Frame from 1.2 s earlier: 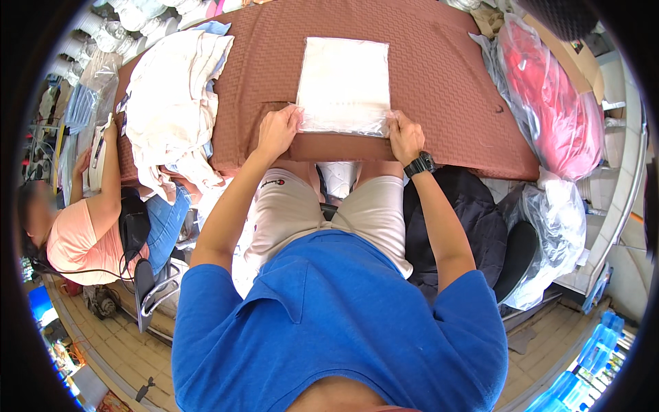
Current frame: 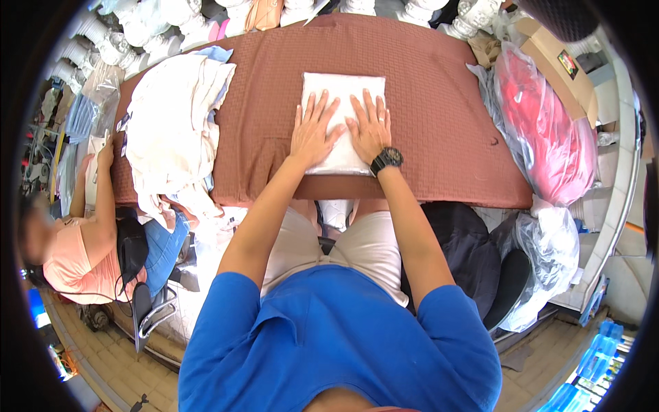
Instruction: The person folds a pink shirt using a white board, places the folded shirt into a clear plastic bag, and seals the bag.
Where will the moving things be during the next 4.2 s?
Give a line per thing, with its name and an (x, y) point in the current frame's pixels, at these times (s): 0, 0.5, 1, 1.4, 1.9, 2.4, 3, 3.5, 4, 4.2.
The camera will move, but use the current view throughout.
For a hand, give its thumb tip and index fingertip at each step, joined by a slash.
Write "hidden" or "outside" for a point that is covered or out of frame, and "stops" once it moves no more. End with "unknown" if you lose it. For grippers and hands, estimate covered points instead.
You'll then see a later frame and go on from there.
left hand: (343, 127)/(338, 101) (344, 128)/(338, 103) (344, 129)/(338, 103) (345, 129)/(339, 103) (343, 126)/(335, 101) (342, 102)/(338, 82) (343, 126)/(342, 103) (340, 106)/(338, 90) (336, 96)/(333, 84) (305, 75)/(292, 74)

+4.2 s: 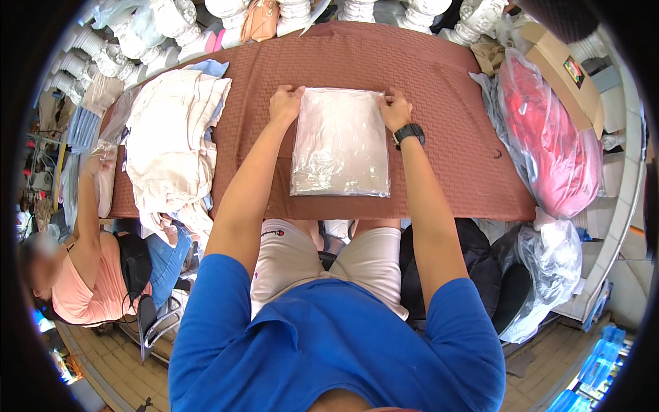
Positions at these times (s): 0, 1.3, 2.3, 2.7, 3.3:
folded pale pink shirt in clear plastic bag: (341, 140) (342, 124) (333, 144) (287, 201) (213, 314)
left hand: (303, 87)/(291, 86) (342, 138)/(340, 116) (310, 150)/(314, 147) (263, 229)/(261, 205) (208, 326)/(206, 321)
right hand: (377, 95)/(389, 89) (359, 128)/(364, 108) (364, 159)/(371, 154) (329, 231)/(330, 211) (315, 183)/(322, 167)

